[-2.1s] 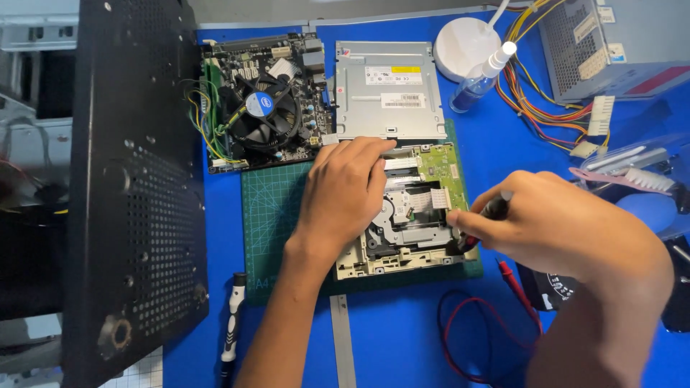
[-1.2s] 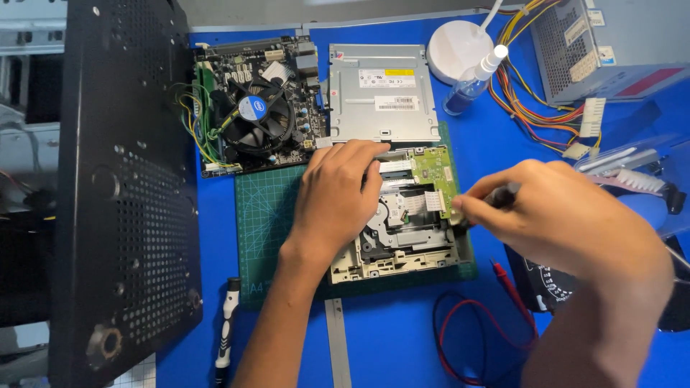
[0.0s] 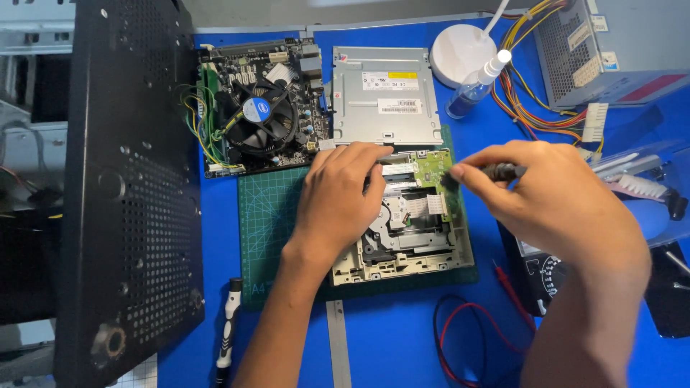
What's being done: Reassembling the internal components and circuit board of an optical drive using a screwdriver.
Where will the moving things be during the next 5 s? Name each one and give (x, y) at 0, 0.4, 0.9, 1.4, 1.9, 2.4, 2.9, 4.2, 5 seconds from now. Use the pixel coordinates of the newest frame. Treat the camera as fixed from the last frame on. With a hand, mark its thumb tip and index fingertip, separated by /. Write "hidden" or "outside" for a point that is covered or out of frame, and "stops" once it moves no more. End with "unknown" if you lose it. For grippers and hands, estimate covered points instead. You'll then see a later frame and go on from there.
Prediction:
small black cleaning brush: (485, 175) (489, 186) (500, 170) (495, 173) (486, 195) (496, 178) (489, 174) (483, 166) (485, 165)
left hand: (376, 168)/(392, 151) (382, 170)/(393, 150) (444, 201)/(422, 215) (426, 201)/(414, 216) (426, 201)/(413, 213) (426, 201)/(413, 210) (431, 204)/(413, 211) (440, 214)/(434, 193) (449, 212)/(440, 194)
right hand: (457, 168)/(452, 182) (456, 178)/(455, 201) (470, 165)/(462, 184) (462, 170)/(455, 183) (458, 185)/(470, 225) (468, 171)/(460, 195) (460, 169)/(460, 193) (459, 163)/(465, 185) (459, 162)/(464, 183)

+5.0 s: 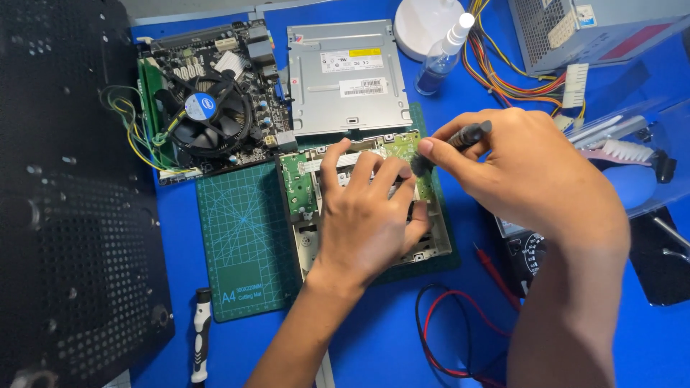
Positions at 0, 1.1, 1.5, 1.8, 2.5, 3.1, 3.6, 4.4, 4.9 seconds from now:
small black cleaning brush: (453, 145) (454, 137) (440, 139) (421, 147) (376, 163) (338, 174) (333, 196) (344, 207) (338, 229)
left hand: (421, 199)/(411, 180) (406, 186)/(408, 191) (406, 194)/(397, 185) (363, 165)/(359, 154) (293, 150)/(321, 130) (277, 152)/(316, 133) (272, 153)/(320, 140) (267, 139)/(321, 147) (265, 140)/(319, 147)
right hand: (425, 145)/(433, 166) (423, 136)/(431, 162) (410, 142)/(412, 151) (393, 144)/(397, 150) (344, 173)/(339, 171) (304, 184)/(305, 182) (294, 207)/(303, 210) (307, 216)/(323, 231) (300, 243)/(312, 260)

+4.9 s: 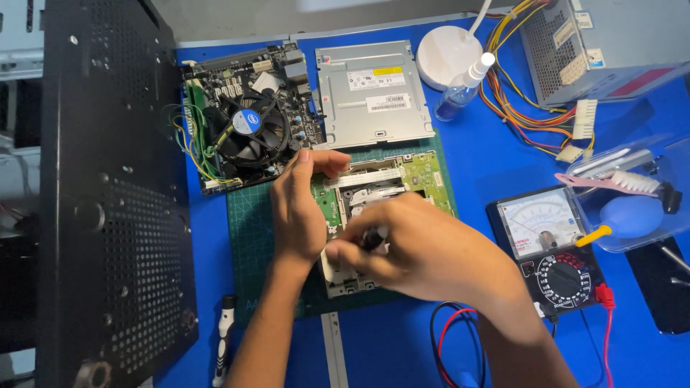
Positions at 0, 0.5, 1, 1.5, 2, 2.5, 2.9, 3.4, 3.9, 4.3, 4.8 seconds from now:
small black cleaning brush: (363, 244) (379, 219) (389, 197) (406, 190) (386, 183) (418, 171) (400, 172) (437, 159) (430, 166) (457, 161) (445, 166)
left hand: (299, 158)/(346, 166) (309, 155)/(349, 164) (311, 165)/(353, 163) (329, 164)/(352, 155) (324, 166)/(351, 154) (331, 167)/(354, 156) (333, 166)/(355, 157) (347, 170)/(360, 156) (352, 171)/(365, 156) stops
right hand: (329, 254)/(337, 272) (346, 223)/(353, 235) (356, 201)/(352, 198) (379, 191)/(381, 200) (355, 187)/(354, 185) (387, 168)/(395, 166) (373, 172)/(373, 174) (413, 154)/(416, 150) (406, 166)/(407, 171) (435, 155)/(435, 162) (417, 162)/(419, 175)

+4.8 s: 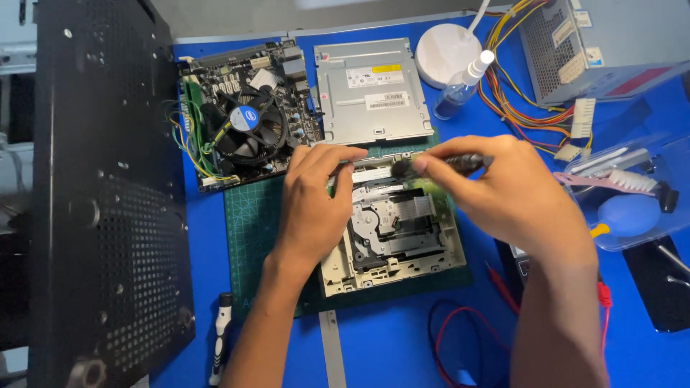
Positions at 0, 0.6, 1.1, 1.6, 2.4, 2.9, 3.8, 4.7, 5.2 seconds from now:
small black cleaning brush: (442, 165) (458, 153) (446, 166) (461, 155) (454, 171) (446, 169) (434, 158) (438, 153) (439, 154)
right hand: (414, 161)/(416, 174) (433, 145)/(440, 154) (420, 160)/(423, 176) (432, 145)/(441, 162) (423, 163)/(431, 195) (415, 170)/(413, 167) (420, 170)/(415, 157) (418, 156)/(419, 167) (415, 150)/(425, 165)

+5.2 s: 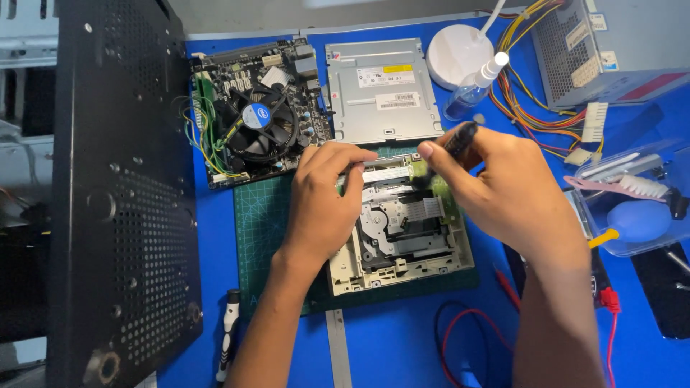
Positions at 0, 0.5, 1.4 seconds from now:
small black cleaning brush: (448, 153) (453, 156) (466, 147)
right hand: (424, 149)/(434, 164) (431, 150)/(439, 168) (445, 139)/(448, 157)

